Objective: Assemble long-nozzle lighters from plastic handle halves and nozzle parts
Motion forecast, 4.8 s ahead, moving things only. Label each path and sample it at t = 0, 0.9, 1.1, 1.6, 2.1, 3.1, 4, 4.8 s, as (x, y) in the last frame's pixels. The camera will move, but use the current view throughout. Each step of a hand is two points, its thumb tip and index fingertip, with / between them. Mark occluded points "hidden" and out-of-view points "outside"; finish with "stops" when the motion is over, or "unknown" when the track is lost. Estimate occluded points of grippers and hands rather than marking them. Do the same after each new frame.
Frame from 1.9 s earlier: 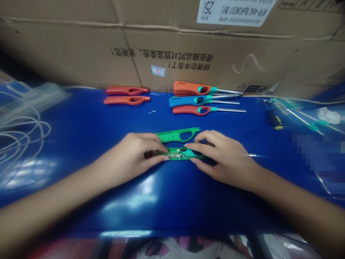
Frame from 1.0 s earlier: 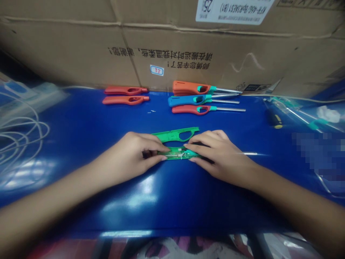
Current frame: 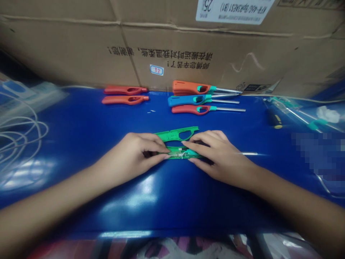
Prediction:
left hand: (168, 156)/(172, 157) (168, 156)/(170, 158) (167, 156)/(169, 157) (167, 156)/(171, 157) (167, 157)/(171, 156) (166, 157)/(170, 150) (169, 159)/(174, 152) (169, 160)/(183, 150)
right hand: (191, 158)/(182, 146) (192, 169)/(180, 154) (192, 168)/(181, 153) (194, 169)/(180, 155) (195, 168)/(179, 158) (202, 155)/(202, 154) (202, 154)/(204, 159) (199, 154)/(205, 158)

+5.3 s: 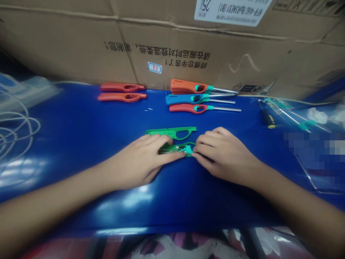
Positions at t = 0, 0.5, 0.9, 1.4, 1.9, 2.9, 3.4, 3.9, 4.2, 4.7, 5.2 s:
green handle half cover: (172, 133) (172, 133) (172, 133) (172, 133) (176, 134) (181, 146) (178, 149) stops
left hand: (164, 160)/(186, 155) (165, 159)/(187, 152) (165, 159)/(186, 153) (166, 159)/(186, 154) (167, 160)/(182, 147) (164, 157)/(171, 142) (164, 159)/(169, 150) stops
right hand: (194, 154)/(197, 156) (204, 147)/(204, 148) (205, 151)/(206, 153) (203, 151)/(207, 152) (205, 138)/(193, 140) (196, 152)/(190, 136) (191, 155)/(186, 144) (192, 156)/(187, 145) (192, 156)/(187, 145) (192, 156)/(187, 145) (191, 156)/(186, 141)

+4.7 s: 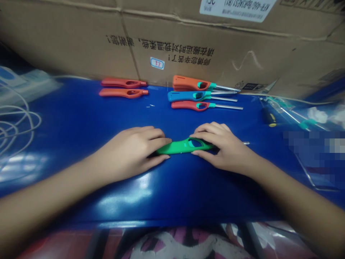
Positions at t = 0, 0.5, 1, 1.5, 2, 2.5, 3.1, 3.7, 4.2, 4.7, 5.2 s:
green handle half cover: (181, 146) (180, 146) (182, 149) (181, 146) (182, 145) (181, 144) (180, 147) (181, 146) (182, 153) (182, 153) (178, 149)
left hand: (168, 155)/(172, 146) (168, 155)/(171, 146) (173, 159)/(172, 152) (172, 157)/(173, 151) (171, 154)/(174, 149) (169, 154)/(174, 147) (174, 157)/(180, 152) (175, 155)/(179, 148) (177, 161)/(180, 155) (178, 162)/(181, 154) (177, 162)/(181, 146)
right hand: (194, 153)/(189, 141) (193, 153)/(188, 138) (196, 153)/(194, 149) (197, 150)/(193, 144) (197, 149)/(197, 146) (200, 148)/(200, 147) (195, 153)/(197, 150) (196, 152)/(199, 150) (188, 161)/(186, 153) (191, 157)/(194, 154) (197, 148)/(196, 148)

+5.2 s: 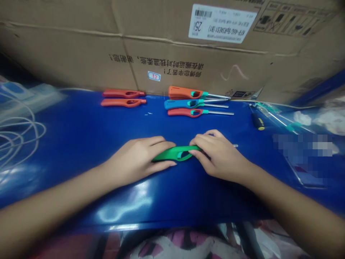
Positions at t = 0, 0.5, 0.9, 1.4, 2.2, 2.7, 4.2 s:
green lighter body with metal nozzle: (174, 154) (178, 174) (177, 174) (176, 167) (176, 164) (177, 156) (176, 157)
green handle half cover: (174, 153) (178, 172) (177, 173) (176, 166) (176, 162) (177, 154) (176, 155)
left hand: (173, 165)/(176, 150) (170, 180)/(173, 171) (169, 184)/(173, 172) (170, 175)/(179, 161) (174, 170)/(177, 166) (171, 163)/(176, 157) (169, 163)/(173, 153)
right hand: (191, 152)/(191, 152) (198, 172)/(202, 173) (199, 171)/(205, 174) (190, 177)/(181, 162) (190, 170)/(187, 163) (194, 160)/(193, 156) (196, 158)/(191, 150)

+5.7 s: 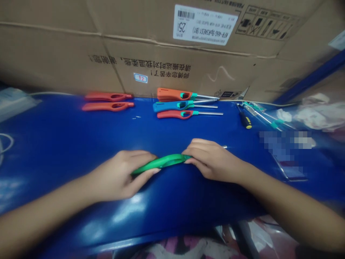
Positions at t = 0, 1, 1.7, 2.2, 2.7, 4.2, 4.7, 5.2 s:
green lighter body with metal nozzle: (161, 163) (164, 160) (172, 152) (172, 152) (172, 153) (175, 163) (181, 165) (178, 166)
green handle half cover: (161, 161) (164, 158) (172, 152) (172, 151) (172, 153) (175, 162) (180, 165) (178, 165)
black and yellow screwdriver: (244, 118) (244, 118) (244, 118) (244, 118) (245, 113) (181, 119) (196, 132) (192, 135)
small silver screw: (134, 118) (134, 118) (134, 118) (134, 118) (134, 118) (148, 128) (169, 160) (166, 162)
left hand: (157, 170)/(161, 168) (159, 168)/(165, 159) (154, 159)/(159, 148) (153, 158)/(156, 148) (153, 155)/(155, 149) (159, 175)/(166, 161) (168, 180)/(173, 156) (164, 166)/(165, 166)
right hand: (186, 161)/(182, 159) (184, 158)/(182, 156) (198, 151)/(199, 152) (196, 155)/(198, 150) (238, 118)/(248, 112) (194, 108)/(188, 112) (213, 105)/(199, 120) (207, 110)/(196, 123)

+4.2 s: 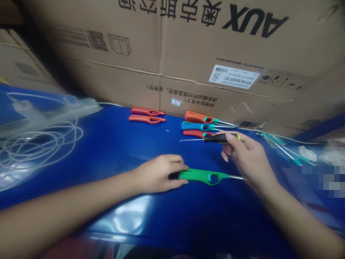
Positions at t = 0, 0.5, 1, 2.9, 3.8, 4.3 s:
black and yellow screwdriver: (215, 139) (223, 151) (219, 153) hidden (224, 164) (224, 166)
small silver screw: (181, 141) (193, 172) (192, 173) hidden hidden hidden
left hand: (186, 183)/(191, 172) (195, 188)/(200, 169) (193, 175)/(194, 175) (195, 190)/(198, 179) (190, 188)/(201, 176) unknown
right hand: (226, 133)/(218, 134) (240, 133)/(225, 142) (234, 135)/(222, 144) unknown

